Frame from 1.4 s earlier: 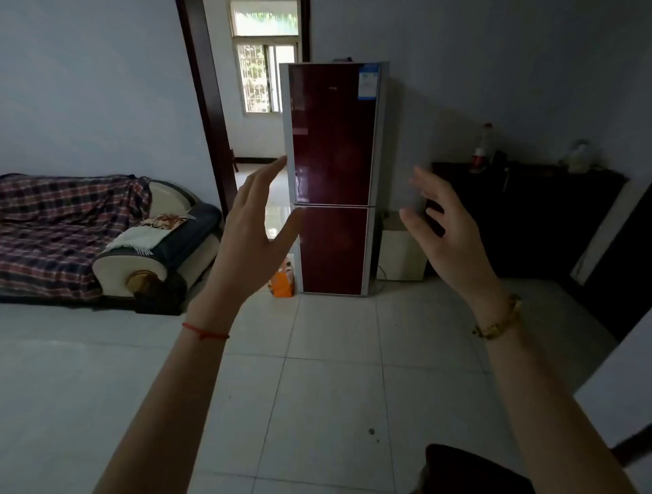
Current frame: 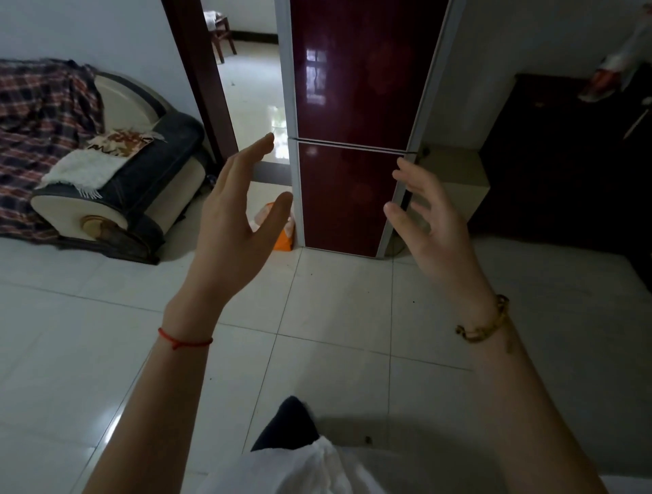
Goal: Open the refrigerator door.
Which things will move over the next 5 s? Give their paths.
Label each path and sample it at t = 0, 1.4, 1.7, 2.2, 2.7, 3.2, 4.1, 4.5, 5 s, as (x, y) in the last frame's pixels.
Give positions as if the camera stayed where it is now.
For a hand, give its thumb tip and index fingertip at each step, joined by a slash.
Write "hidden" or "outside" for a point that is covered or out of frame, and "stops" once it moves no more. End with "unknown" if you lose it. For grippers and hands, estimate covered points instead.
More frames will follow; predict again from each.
maroon upper refrigerator door: (357, 56) (357, 56) (357, 56) (347, 31) (332, 39) (334, 43) (369, 42) (406, 45) (421, 31)
left hand: (286, 191)/(266, 140) (276, 59)/(267, 43) (284, 48)/(271, 33) (289, 33)/(282, 25) (283, 41)/(280, 34) (277, 59)/(280, 54) (304, 50)/(312, 42) (340, 57)/(353, 38) (386, 69)/(402, 53)
right hand: (386, 205)/(399, 163) (309, 74)/(316, 61) (306, 59)/(314, 46) (294, 48)/(306, 37) (283, 48)/(300, 40) (281, 62)/(299, 56) (329, 85)/(333, 94) (367, 97)/(363, 100) (398, 89)/(427, 77)

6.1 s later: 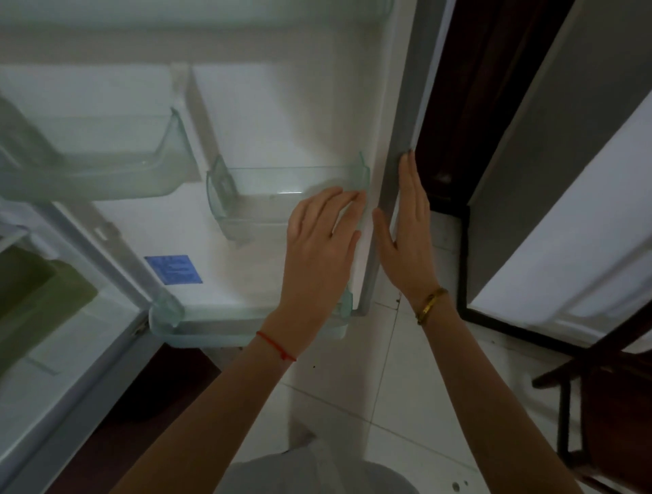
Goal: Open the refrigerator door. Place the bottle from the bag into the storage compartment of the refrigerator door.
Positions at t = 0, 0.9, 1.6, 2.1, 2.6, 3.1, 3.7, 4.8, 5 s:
maroon upper refrigerator door: (229, 143) (220, 133) (197, 126) (200, 127) (243, 195) stops
left hand: (351, 226)/(353, 195) (348, 169)/(351, 139) (336, 150)/(338, 115) (343, 149)/(341, 116) (354, 169)/(345, 122) (343, 284)/(317, 244) outside outside outside
right hand: (378, 204)/(408, 162) (371, 153)/(378, 116) (345, 133)/(354, 95) (349, 136)/(356, 99) (362, 156)/(366, 122) (362, 256)/(350, 226) (273, 429)/(238, 390) outside outside

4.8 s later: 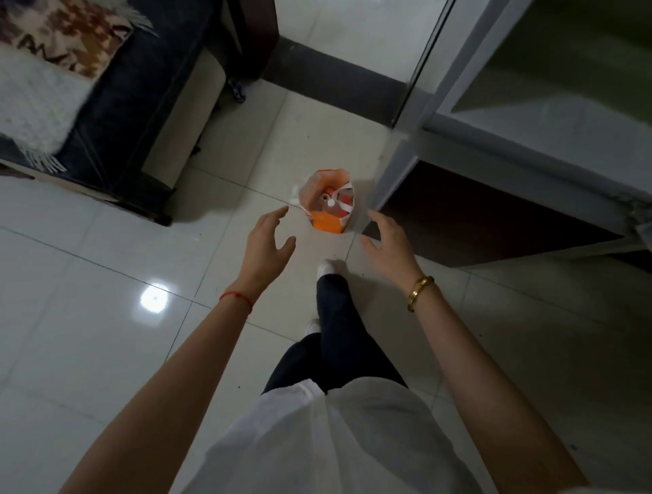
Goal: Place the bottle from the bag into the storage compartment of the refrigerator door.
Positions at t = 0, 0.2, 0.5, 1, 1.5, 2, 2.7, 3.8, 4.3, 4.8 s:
orange and white bag: (327, 201) (327, 201) (327, 201) (327, 201) (329, 196) (328, 189) (313, 196) (510, 363) (637, 395) outside
white-capped water bottle: (330, 204) (330, 204) (330, 204) (330, 204) (330, 204) (322, 194) (303, 200) (559, 394) outside outside
red-capped water bottle: hidden hidden hidden hidden hidden (333, 203) (316, 218) (534, 424) outside outside
green-capped water bottle: hidden hidden hidden (341, 186) (341, 186) (335, 182) (320, 183) (560, 370) outside outside
red-capped water bottle: hidden hidden hidden hidden (340, 196) (335, 191) (321, 201) (547, 404) outside outside
red-capped water bottle: hidden hidden (323, 192) (323, 192) (323, 192) (320, 184) hidden hidden outside hidden
left hand: (293, 237)/(285, 208) (287, 204)/(277, 183) (284, 181)/(276, 176) (293, 193)/(287, 198) (297, 190)/(295, 195) (311, 174)/(315, 176) (296, 159)/(301, 165) (637, 316)/(645, 334) outside outside
right hand: (362, 236)/(367, 211) (347, 202)/(348, 184) (339, 178)/(339, 170) (333, 193)/(335, 187) (340, 203)/(348, 194) (345, 185)/(345, 188) (346, 195)/(341, 198) (609, 407)/(601, 423) outside outside

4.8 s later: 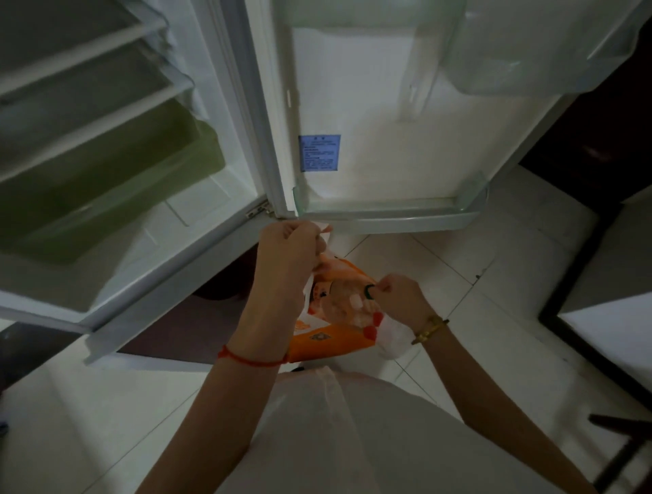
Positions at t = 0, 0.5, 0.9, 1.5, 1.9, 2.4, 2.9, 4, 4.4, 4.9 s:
orange and white bag: (336, 314) (321, 307) (312, 295) (307, 290) (300, 282) (301, 272) (302, 277) (294, 315) (285, 314) (303, 306)
white-capped water bottle: (344, 305) (335, 301) (337, 293) (366, 197) (329, 163) (313, 183) stops
red-capped water bottle: (365, 330) (353, 306) (344, 289) (331, 264) (318, 254) (310, 229) (308, 242) (322, 279) (334, 227) (341, 168)
green-capped water bottle: (344, 291) (334, 283) (334, 269) (317, 265) (308, 263) (305, 250) (306, 258) (303, 279) (301, 287) (317, 291)
red-capped water bottle: (370, 317) hidden hidden hidden (339, 271) (334, 252) (336, 264) (324, 291) (320, 302) (336, 312)
left hand: (313, 234)/(321, 251) (305, 220)/(320, 239) (278, 198)/(291, 201) (290, 195)/(302, 195) (272, 203)/(269, 204) (271, 200)/(274, 198) (273, 202)/(277, 203) (276, 219)/(273, 225) (281, 215)/(277, 217) (292, 214)/(284, 217)
right hand: (373, 285)/(378, 299) (342, 290)/(349, 294) (342, 293)/(354, 301) (383, 168)/(399, 155) (332, 121)/(352, 117) (305, 146)/(323, 142) (352, 198)/(350, 213) (330, 268)/(342, 266) (361, 186)/(381, 175) (358, 143)/(373, 128)

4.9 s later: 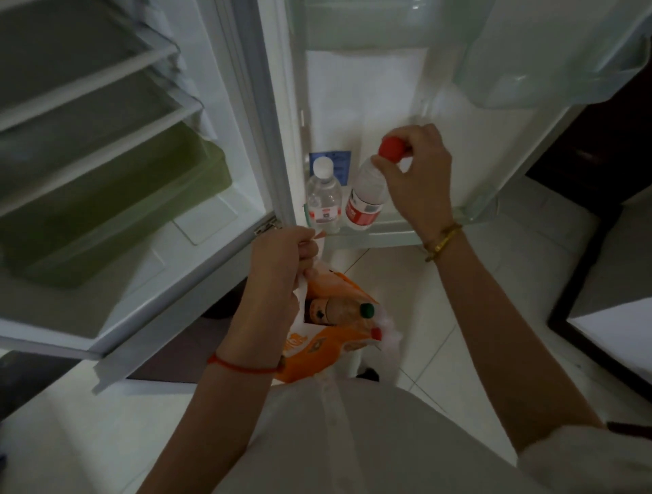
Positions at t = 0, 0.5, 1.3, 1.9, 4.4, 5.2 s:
orange and white bag: (328, 328) (375, 308) (394, 308) (391, 302) (465, 308) (444, 312)
red-capped water bottle: (371, 188) (360, 198) stops
green-capped water bottle: (339, 311) (375, 293) (359, 299) (361, 280) (396, 195) (396, 195)
red-capped water bottle: (362, 333) (405, 304) hidden hidden (401, 297) (420, 272)
left hand: (314, 234)/(309, 238) (341, 229)/(338, 233) (354, 226)/(353, 231) (329, 221)/(337, 230) (424, 225)/(424, 230) (408, 214)/(409, 220)
right hand: (375, 161)/(390, 145) (360, 171)/(363, 159) (377, 292)/(387, 298) (365, 270)/(373, 268) (411, 283)/(415, 282) (422, 255)/(429, 250)

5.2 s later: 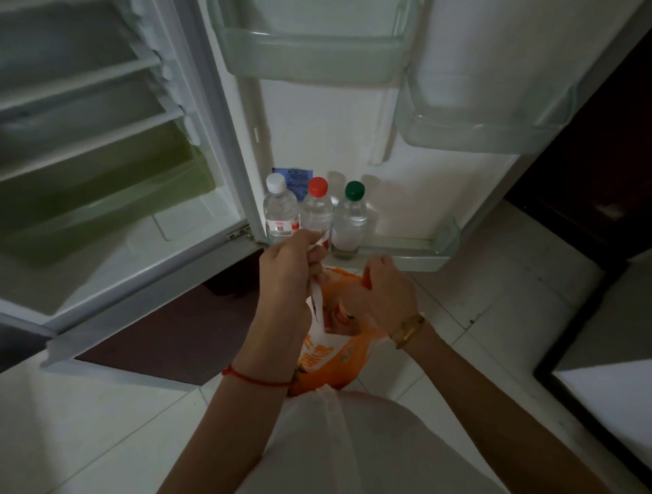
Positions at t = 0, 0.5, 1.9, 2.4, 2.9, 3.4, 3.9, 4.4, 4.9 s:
orange and white bag: (336, 334) (346, 330) (405, 312) (412, 321) (412, 323) (380, 319) (381, 324) (387, 327) (335, 333)
red-capped water bottle: (359, 295) (403, 248) (385, 221) stops
red-capped water bottle: hidden (341, 314) (397, 301) (395, 290) (393, 283) (392, 277) (453, 210) (421, 224) (421, 222)
left hand: (320, 234)/(314, 240) (336, 239)/(326, 242) (371, 221)/(375, 233) (392, 215)/(393, 228) (381, 218)/(390, 224) (372, 237)/(382, 247) (365, 250)/(374, 259) (345, 268)/(361, 279) (281, 302)/(299, 302)
right hand: (361, 278)/(370, 274) (429, 205)/(444, 207) (369, 311)/(374, 316) unknown

